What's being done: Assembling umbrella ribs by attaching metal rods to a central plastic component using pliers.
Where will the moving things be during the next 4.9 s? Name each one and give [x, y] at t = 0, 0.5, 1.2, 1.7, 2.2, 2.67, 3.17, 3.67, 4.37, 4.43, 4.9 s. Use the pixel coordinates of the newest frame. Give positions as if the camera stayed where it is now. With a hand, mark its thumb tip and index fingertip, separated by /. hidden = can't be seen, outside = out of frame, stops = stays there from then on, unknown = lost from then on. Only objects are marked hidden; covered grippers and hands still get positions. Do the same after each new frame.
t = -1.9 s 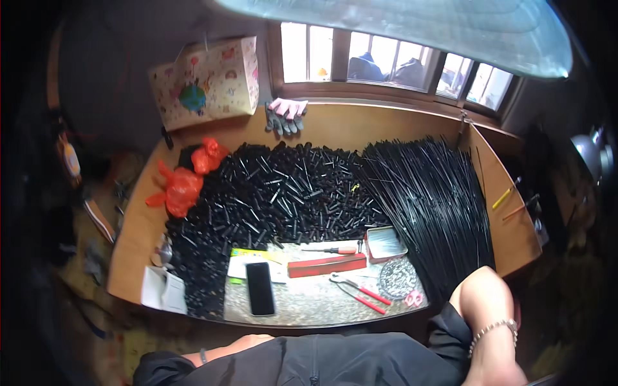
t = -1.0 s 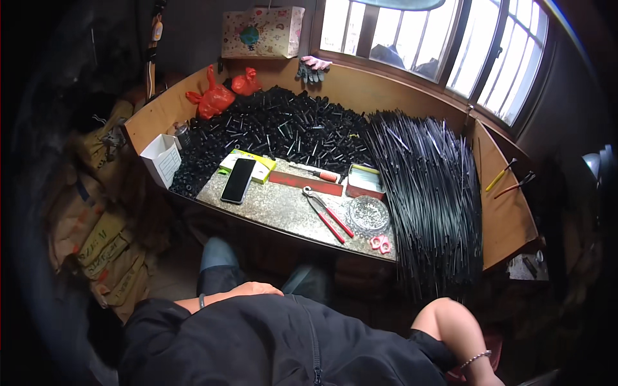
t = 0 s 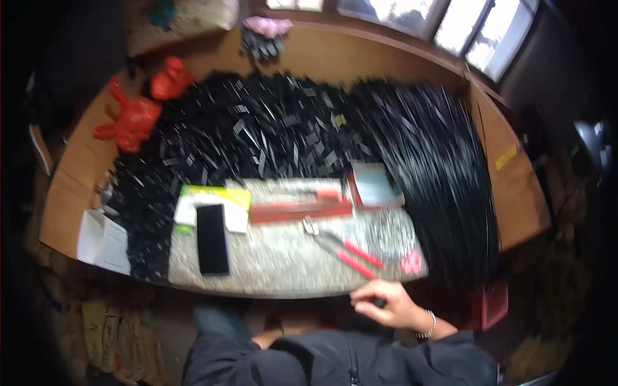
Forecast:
bundle of black umbrella ribs: hidden hidden [461, 151] [475, 152] [498, 153] [518, 149] [529, 162] [523, 174] [368, 229] [362, 235] [346, 258]
single black umbrella rib: hidden hidden hidden hidden hidden [398, 181] hidden hidden [391, 208] stops
left hand: [310, 318]/[312, 305] [306, 332]/[303, 312] [326, 323]/[327, 300] [326, 325]/[326, 302] [339, 323]/[343, 303] [411, 260]/[415, 229] [407, 221]/[396, 217] [429, 204]/[419, 180] [374, 207]/[386, 175] [358, 215]/[374, 181] [354, 248]/[364, 218]
right hand: [359, 307]/[356, 298] [463, 180]/[465, 179] [462, 158]/[468, 157] [477, 156]/[477, 157] [501, 156]/[498, 158] [524, 158]/[524, 157] [528, 164]/[527, 172] [525, 167]/[512, 162] [423, 287]/[397, 267] [418, 284]/[392, 265] [386, 290]/[369, 291]

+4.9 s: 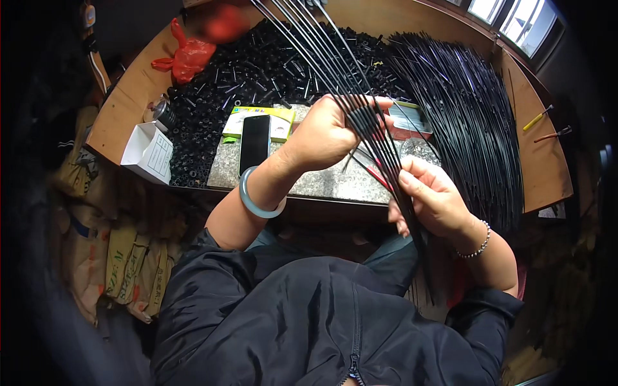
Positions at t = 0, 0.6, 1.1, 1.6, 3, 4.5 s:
bundle of black umbrella ribs: [372, 135] [396, 149] [331, 172] [327, 183] [328, 197] [327, 177]
single black umbrella rib: [415, 127] [415, 127] [415, 127] [423, 134] hidden [338, 154]
left hand: [379, 125]/[388, 106] [347, 158]/[354, 155] [339, 196]/[347, 178] [325, 207]/[355, 206] [335, 211]/[360, 209] [308, 171]/[324, 147]
right hand: [407, 172]/[391, 175] [401, 222]/[391, 235] [339, 220]/[338, 221] [427, 138]/[434, 140] [406, 120]/[409, 118] [338, 135]/[343, 139]

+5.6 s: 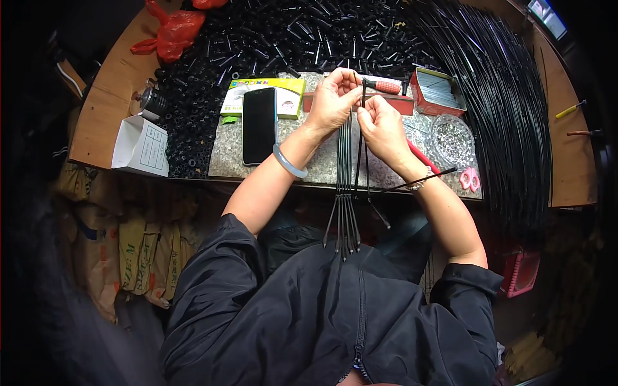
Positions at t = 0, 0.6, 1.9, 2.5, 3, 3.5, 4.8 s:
bundle of black umbrella ribs: [345, 164] [346, 158] [356, 195] [357, 192] stops
left hand: [362, 90]/[360, 81] [343, 215]/[370, 172] [359, 199]/[391, 197] unknown
right hand: [358, 110]/[365, 115] [393, 91]/[405, 102] [374, 93]/[374, 91] [370, 93]/[368, 89] [368, 91]/[366, 86] [370, 88]/[362, 84] [377, 86]/[380, 87]

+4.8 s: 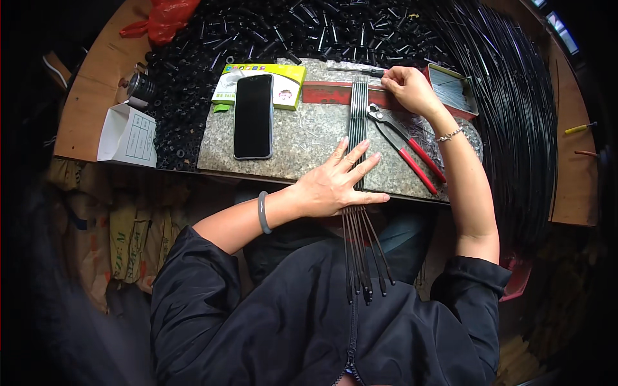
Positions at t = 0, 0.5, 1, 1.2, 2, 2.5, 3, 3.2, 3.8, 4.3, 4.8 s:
bundle of black umbrella ribs: [355, 188] [354, 188] [354, 188] [354, 188] [355, 188] [355, 187] [356, 187] [356, 177] [360, 192] [367, 195] [364, 191]
thin silver wire: [375, 80] [374, 80] [373, 80] [371, 80] [366, 79] [365, 79] [359, 80] [359, 80] hidden hidden hidden
left hand: [356, 198]/[390, 196] [355, 197]/[389, 196] [355, 198]/[390, 196] [356, 199]/[391, 196] [358, 200]/[392, 197] [358, 198]/[392, 196] [360, 199]/[391, 196] [358, 216]/[390, 193] [394, 247]/[413, 229] [390, 245]/[403, 230] [387, 244]/[397, 229]
right hand: [384, 79]/[386, 81] [382, 80]/[385, 83] [380, 80]/[384, 83] [378, 80]/[383, 84] [374, 81]/[377, 82] [374, 80]/[371, 79] [381, 61]/[377, 52] [440, 87]/[441, 85] [469, 167]/[472, 161] [444, 254]/[451, 254] [436, 252]/[442, 253]

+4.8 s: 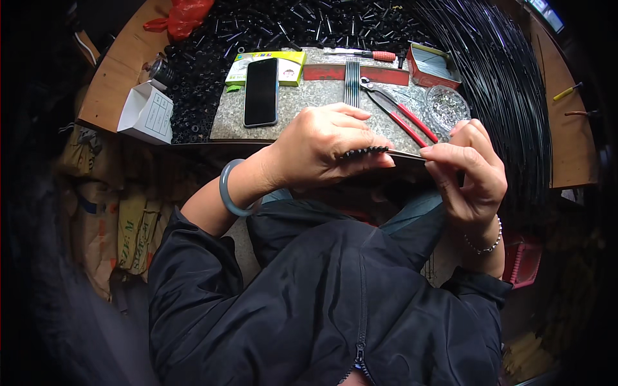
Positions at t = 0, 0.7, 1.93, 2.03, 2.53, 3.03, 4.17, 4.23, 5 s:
bundle of black umbrella ribs: [352, 116] [353, 114] hidden hidden [385, 194] [377, 219] [369, 240] [370, 239] [359, 257]
thin silver wire: hidden hidden hidden hidden [396, 167] [375, 162] [397, 159] [400, 160] [379, 164]
thin silver wire: [404, 154] [372, 161] hidden hidden [409, 176] [388, 171] [402, 165] [404, 166] [391, 174]
black plastic umbrella runner: hidden hidden hidden hidden hidden hidden [301, 1] [302, 7] [315, 140]
left hand: [380, 165]/[387, 150] [390, 181]/[393, 156] [330, 198]/[338, 154] [413, 205]/[457, 184] [415, 127]/[445, 134] outside/[506, 383] [327, 8]/[324, 12] [320, 23]/[315, 22] [325, 135]/[341, 141]
right hand: [425, 163]/[427, 150] [382, 187]/[386, 142] [360, 183]/[363, 165] [367, 179]/[366, 162] [375, 208]/[348, 188] [384, 172]/[363, 188] [396, 167]/[373, 181] [395, 167]/[372, 181] [379, 188]/[371, 189]

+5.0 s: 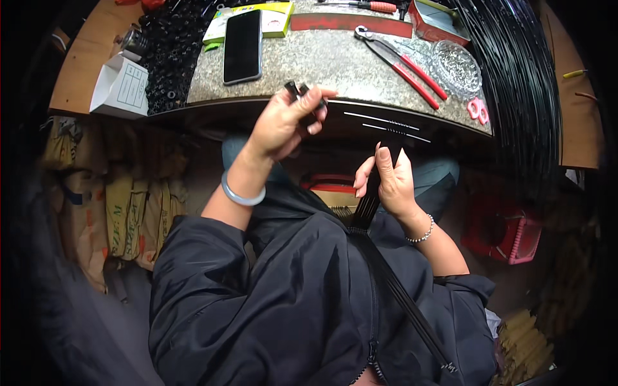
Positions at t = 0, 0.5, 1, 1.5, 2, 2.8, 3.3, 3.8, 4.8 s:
thin silver wire: [381, 121] [372, 127] [383, 128] [383, 127] [385, 126] [383, 126] [382, 126] [381, 127] [382, 133]
thin silver wire: [396, 132] [383, 138] [385, 137] [383, 136] [385, 135] [384, 135] [383, 135] [386, 137] [383, 142]
black plastic umbrella runner: [305, 93] [318, 109] [360, 112] [363, 111] [363, 115] [364, 111] [364, 113] [370, 121] [369, 126]
black plastic umbrella top notch: [293, 92] [301, 109] [335, 100] [330, 101] [330, 102] [327, 101] [330, 102] [319, 114] [325, 123]
left hand: [316, 86]/[336, 94] [322, 109]/[351, 115] [355, 103]/[369, 115] [357, 104]/[372, 107] [361, 111]/[371, 112] [354, 105]/[371, 100] [357, 110]/[365, 114] [349, 119]/[367, 117] [365, 141]/[368, 130]
right hand: [383, 148]/[372, 150] [369, 160]/[360, 163] [371, 159]/[356, 159] [370, 156]/[357, 160] [372, 154]/[357, 157] [371, 155]/[359, 160] [371, 156]/[356, 160] [372, 157]/[354, 158] [376, 158]/[350, 159]

